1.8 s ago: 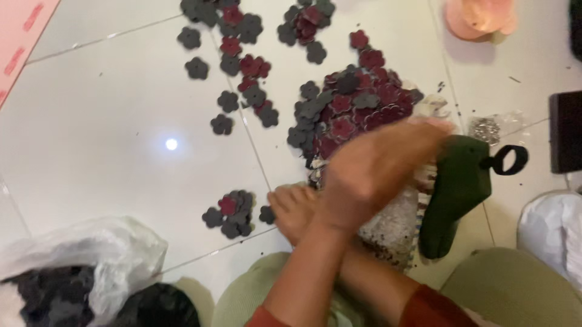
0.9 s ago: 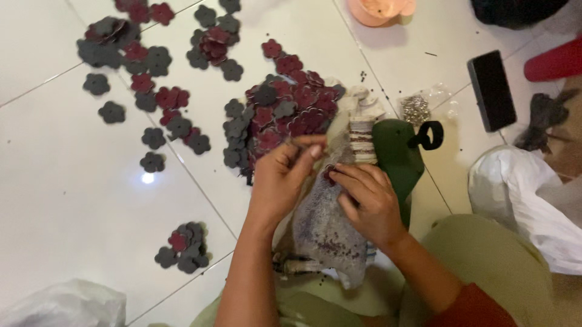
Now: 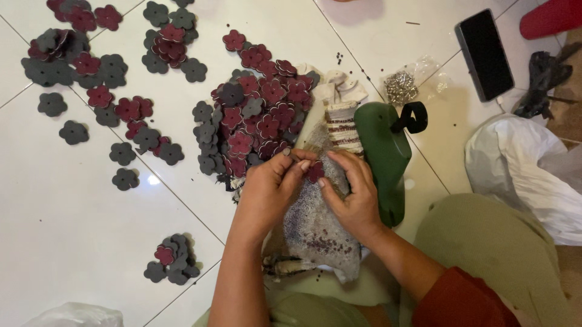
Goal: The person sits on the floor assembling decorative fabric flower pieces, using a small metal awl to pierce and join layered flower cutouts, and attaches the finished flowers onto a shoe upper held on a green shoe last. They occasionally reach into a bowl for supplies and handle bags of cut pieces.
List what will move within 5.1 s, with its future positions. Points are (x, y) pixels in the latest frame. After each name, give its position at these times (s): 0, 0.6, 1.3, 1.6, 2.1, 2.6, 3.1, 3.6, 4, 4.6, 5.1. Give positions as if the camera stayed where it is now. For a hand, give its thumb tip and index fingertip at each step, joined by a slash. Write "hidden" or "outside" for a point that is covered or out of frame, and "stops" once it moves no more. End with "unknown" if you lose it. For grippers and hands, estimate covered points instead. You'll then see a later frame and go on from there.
green shoe last: (383, 159) (383, 159) (404, 152) (453, 157) (371, 180) (369, 185) (369, 187) (384, 179) (405, 154) (391, 157) (391, 157)
metal awl punch: (295, 156) (299, 166) (353, 169) hidden hidden hidden hidden hidden hidden (328, 173) hidden
maroon flower cutout: (315, 171) (311, 176) hidden hidden hidden hidden hidden hidden hidden (340, 171) (332, 153)
left hand: (305, 164)/(309, 159) (306, 172)/(307, 163) (335, 177)/(338, 165) (335, 175)/(340, 162) (334, 176)/(324, 179) (335, 183)/(330, 178) (337, 181)/(332, 174) (336, 182)/(332, 176) (338, 182)/(345, 163) (333, 181)/(346, 162) (281, 154)/(278, 148)
right hand: (323, 181)/(332, 153) (319, 185)/(328, 157) (378, 175)/(418, 147) (438, 203)/(485, 155) (388, 224)/(413, 178) (373, 228)/(408, 173) (379, 237)/(401, 187) (375, 222)/(405, 163) (386, 166)/(421, 144) (356, 176)/(363, 146) (346, 163)/(357, 128)

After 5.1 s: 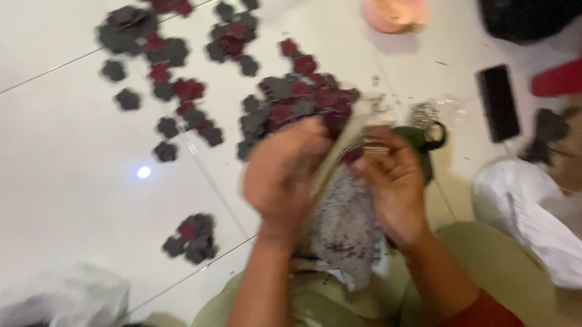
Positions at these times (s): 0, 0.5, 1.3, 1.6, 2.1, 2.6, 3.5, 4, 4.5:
metal awl punch: hidden hidden (147, 129) (148, 126) (264, 226) (293, 198) (294, 206) (289, 208) (300, 212)
maroon flower cutout: hidden hidden hidden (316, 203) (323, 200) (345, 217) (339, 174) stops
maroon flower cutout: hidden hidden hidden (300, 200) (316, 207) (330, 214) (318, 206) (320, 203) (320, 210)
left hand: (316, 139)/(316, 131) (309, 128)/(297, 116) (150, 124)/(145, 109) (146, 121)/(143, 103) (263, 225)/(268, 206) (301, 198)/(304, 189) (308, 209)/(306, 195) (308, 208)/(306, 205) (318, 213)/(312, 210)
right hand: (364, 166)/(378, 136) (198, 249)/(183, 227) (240, 222)/(233, 232) (317, 190)/(312, 176) (331, 211)/(324, 200) (348, 207)/(338, 197) (329, 208)/(321, 196) (329, 208)/(325, 201) (328, 209)/(321, 209)

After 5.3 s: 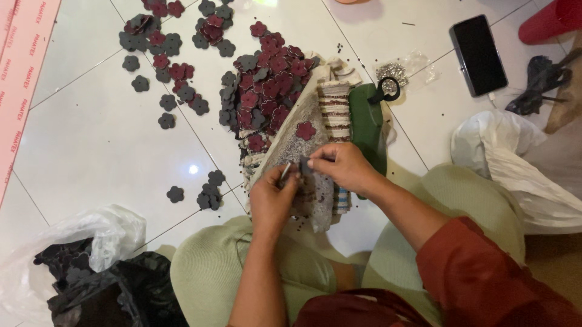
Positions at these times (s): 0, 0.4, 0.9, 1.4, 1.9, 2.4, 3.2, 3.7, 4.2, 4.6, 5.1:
green shoe last: (368, 130) (368, 130) (368, 130) (366, 137) (366, 136) (364, 134) (465, 122) (339, 137) (344, 141) (378, 127) (347, 126)
metal awl punch: (286, 172) (275, 166) (269, 160) (283, 127) (285, 127) (293, 128) hidden hidden hidden hidden hidden
maroon flower cutout: (305, 166) (291, 151) stops
left hand: (294, 177)/(290, 169) (272, 176)/(272, 162) (271, 163)/(273, 154) (284, 122)/(281, 117) (287, 121)/(284, 118) (299, 133)/(300, 126) (312, 132)/(310, 122) (313, 131)/(311, 125) (313, 133)/(315, 121) (312, 129)/(316, 116) (313, 132)/(315, 116)
right hand: (310, 162)/(309, 162) (308, 159)/(292, 143) (356, 145)/(383, 119) (352, 151)/(378, 124) (352, 152)/(379, 125) (345, 162)/(386, 121) (383, 180)/(417, 117) (354, 167)/(367, 123) (358, 163)/(375, 123) (345, 166)/(366, 111) (345, 160)/(362, 116)

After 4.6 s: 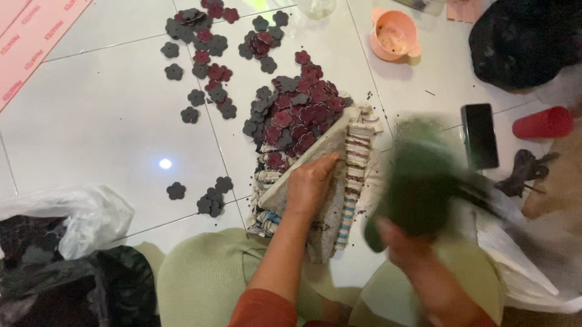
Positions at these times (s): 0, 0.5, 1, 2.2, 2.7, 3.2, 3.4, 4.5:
green shoe last: (416, 184) (386, 176) (355, 180) (351, 192) (350, 191) (395, 183) (434, 222) (394, 179)
metal awl punch: hidden hidden (328, 159) (288, 167) (297, 171) hidden hidden hidden
left hand: (331, 163)/(338, 153) (331, 166)/(337, 153) (327, 160)/(327, 152) (290, 169)/(293, 162) (302, 175)/(303, 168) (311, 179)/(312, 170) (308, 181)/(309, 173) (311, 180)/(315, 166)
right hand: (361, 208)/(394, 163) (363, 203)/(388, 167) (348, 209)/(373, 171) (344, 208)/(372, 173) (344, 208)/(372, 173) (385, 226)/(413, 185) (355, 236)/(383, 190) (381, 219)/(402, 177)

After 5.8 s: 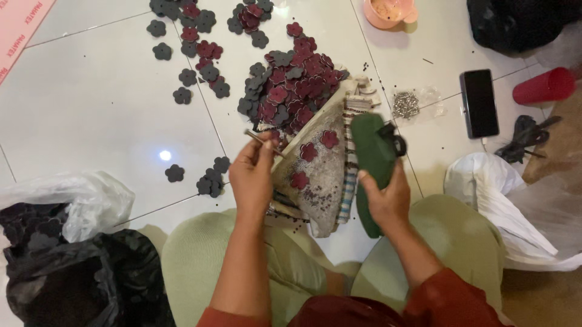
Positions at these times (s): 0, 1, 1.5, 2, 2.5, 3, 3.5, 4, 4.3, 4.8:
green shoe last: (375, 163) (379, 161) (468, 154) (376, 168) (389, 155) (391, 149) stops
metal awl punch: (264, 144) (295, 140) (298, 142) (301, 145) (304, 148) (305, 142) (258, 122) (241, 118) (244, 116) (247, 117)
maroon flower cutout: (329, 139) (329, 139) (329, 139) (329, 139) (329, 139) (329, 139) (336, 139) (336, 140) (319, 94) hidden
maroon flower cutout: (308, 152) (308, 152) (308, 152) (308, 152) (308, 152) (323, 144) (332, 153) (335, 154) (324, 114) hidden
left hand: (266, 145)/(268, 136) (301, 145)/(301, 140) (310, 157)/(312, 144) (310, 157)/(313, 143) (306, 152)/(306, 143) (313, 146)/(314, 137) (263, 119)/(263, 118) (244, 113)/(245, 111) stops
right hand: (362, 174)/(386, 154) (367, 165)/(389, 153) (420, 203)/(450, 167) (366, 208)/(382, 172) (378, 159)/(407, 148) (328, 164)/(346, 134) (337, 156)/(343, 142) (331, 157)/(339, 147) (328, 126)/(342, 106) (311, 204)/(298, 182)

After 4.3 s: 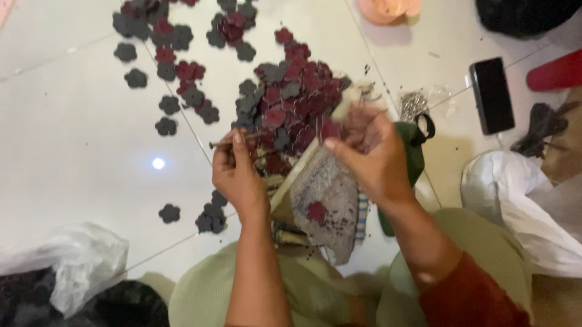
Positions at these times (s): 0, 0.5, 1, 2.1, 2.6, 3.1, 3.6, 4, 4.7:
green shoe last: (409, 156) (409, 156) (409, 156) (409, 156) (395, 167) (564, 164) (378, 174) (546, 238) (366, 166)
metal awl punch: (236, 140) (240, 139) (292, 145) (306, 157) (329, 160) hidden hidden hidden hidden
maroon flower cutout: (316, 212) (307, 206) (334, 157) (329, 158) (331, 153) hidden hidden hidden hidden
left hand: (235, 137)/(238, 131) (235, 137)/(238, 131) (289, 142)/(292, 136) (315, 161)/(315, 153) (325, 166)/(332, 154) (325, 161)/(334, 145) (330, 160)/(332, 156) (330, 158)/(338, 144) (330, 158)/(334, 151)
right hand: (333, 146)/(346, 121) (320, 226)/(304, 204) (332, 170)/(335, 152) (331, 174)/(334, 150) (372, 183)/(409, 163) (452, 219)/(492, 175) (365, 207)/(400, 161) (408, 211)/(451, 167) (368, 204)/(401, 155)

